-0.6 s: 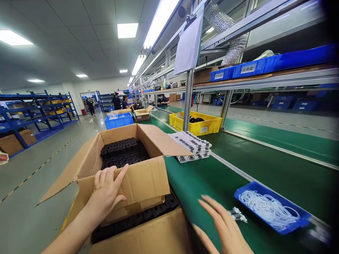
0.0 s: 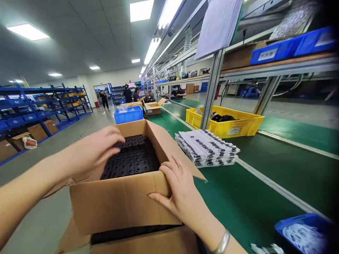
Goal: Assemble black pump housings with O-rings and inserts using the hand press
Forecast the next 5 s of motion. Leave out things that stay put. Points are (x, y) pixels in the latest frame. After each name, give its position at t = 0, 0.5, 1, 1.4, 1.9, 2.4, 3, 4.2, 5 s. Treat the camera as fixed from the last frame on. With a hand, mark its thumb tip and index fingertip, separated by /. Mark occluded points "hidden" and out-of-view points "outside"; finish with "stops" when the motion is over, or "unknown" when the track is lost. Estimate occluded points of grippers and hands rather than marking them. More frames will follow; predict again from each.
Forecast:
cardboard box flap: (124, 202) (149, 193) (144, 185) (145, 184) (151, 181) (155, 179) (155, 179) (157, 179) (125, 191)
bunch of black pump housings: hidden hidden (138, 139) (138, 140) (139, 139) (140, 138) (139, 139) (140, 138) (141, 114)
left hand: (119, 152)/(127, 147) (143, 141)/(144, 139) (140, 142)/(141, 140) (138, 143)/(141, 141) (135, 143)/(140, 141) (135, 141)/(141, 140) (136, 142)/(141, 141) (137, 141)/(142, 141) (140, 113)/(140, 109)
right hand: (150, 193)/(158, 171) (151, 193)/(161, 169) (152, 191)/(161, 169) (152, 194)/(161, 170) (153, 190)/(160, 170) (159, 185)/(160, 169) (165, 177)/(160, 170) (158, 179)/(159, 169) (148, 191)/(158, 165)

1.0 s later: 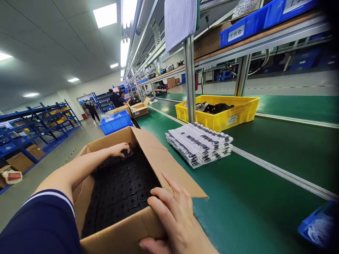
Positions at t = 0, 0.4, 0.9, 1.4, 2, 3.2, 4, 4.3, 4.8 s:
cardboard box flap: (127, 236) (128, 232) (137, 225) (141, 221) (142, 219) (145, 217) outside outside outside
bunch of black pump housings: (126, 152) (126, 152) (127, 151) (128, 150) (127, 150) (128, 150) (115, 127) (170, 201) hidden
left hand: (128, 155)/(130, 152) (127, 156)/(129, 153) (123, 157)/(129, 153) (123, 155)/(129, 152) (124, 155)/(130, 153) (125, 154)/(131, 153) (114, 127)/(115, 121) unknown
right hand: (141, 240)/(148, 201) (142, 245)/(149, 201) (141, 240)/(148, 201) (146, 232)/(148, 201) (156, 208)/(148, 201) (147, 215)/(147, 199) (134, 245)/(143, 197) outside unknown

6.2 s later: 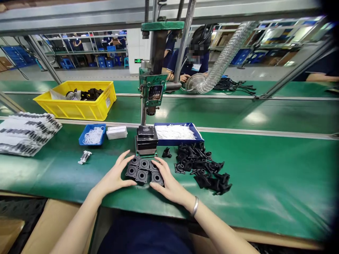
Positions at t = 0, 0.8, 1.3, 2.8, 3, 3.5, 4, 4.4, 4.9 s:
bunch of black pump housings: (144, 171) (137, 173) (154, 167) (137, 170) (137, 171) (142, 174) (144, 175) (145, 175) (144, 172)
left hand: (136, 183)/(135, 157) (134, 182)/(136, 158) (135, 187)/(134, 163) (126, 189)/(125, 156) (125, 190)/(130, 161) (139, 191)/(139, 163) (148, 185)/(142, 161) (150, 186)/(144, 162) (144, 191)/(139, 156)
right hand: (151, 183)/(152, 162) (141, 186)/(139, 162) (165, 161)/(163, 137) (153, 173)/(148, 159) (152, 164)/(147, 162) (153, 167)/(147, 164) (154, 158)/(163, 166) (157, 155)/(164, 164) (152, 191)/(156, 157)

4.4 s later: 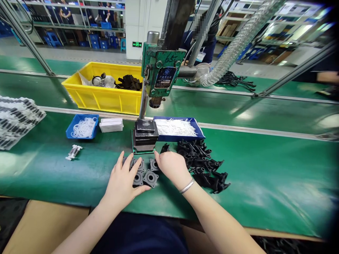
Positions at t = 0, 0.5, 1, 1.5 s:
bunch of black pump housings: (142, 174) (141, 172) (145, 167) (145, 166)
left hand: (147, 185)/(140, 159) (141, 191)/(136, 153) (143, 183)/(138, 151) (142, 182)/(139, 150)
right hand: (155, 152)/(162, 161) (150, 192)/(155, 155) (149, 185)/(149, 153) (149, 182)/(150, 152)

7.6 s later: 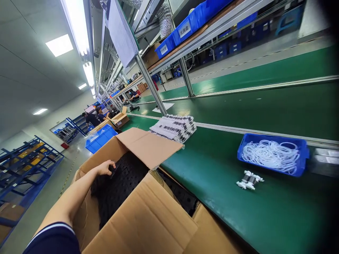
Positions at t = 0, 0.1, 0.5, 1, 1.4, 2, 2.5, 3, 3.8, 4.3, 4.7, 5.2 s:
bunch of black pump housings: (109, 171) (110, 170) (96, 142) (316, 147) outside outside outside outside outside outside outside outside
left hand: (116, 170)/(116, 166) (116, 169)/(116, 166) (97, 142)/(95, 137) (285, 152)/(299, 131) outside outside outside outside outside outside (330, 247)/(314, 213) outside/(303, 215)

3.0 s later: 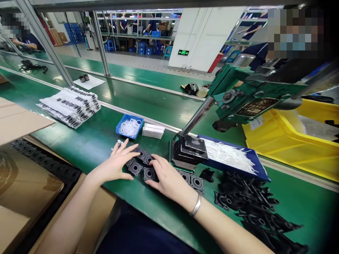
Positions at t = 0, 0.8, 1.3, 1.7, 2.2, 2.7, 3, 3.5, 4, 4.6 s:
bunch of black pump housings: (141, 165) (142, 168) (142, 169) (142, 168) (143, 171) (146, 171) (153, 172) (157, 174) (153, 168) (152, 168)
left hand: (131, 177)/(140, 155) (150, 182)/(142, 166) (149, 184)/(145, 170) (127, 170)/(126, 156) (130, 175)/(126, 158) (138, 181)/(140, 151) (143, 191)/(153, 156) (158, 191)/(163, 162) (140, 184)/(137, 150) (147, 183)/(143, 151)
right hand: (149, 182)/(150, 167) (158, 177)/(148, 167) (159, 177)/(144, 163) (140, 156)/(136, 145) (140, 158)/(126, 156) (156, 190)/(155, 158) (161, 194)/(157, 158) (177, 196)/(177, 171) (205, 188)/(202, 172) (212, 182)/(200, 170)

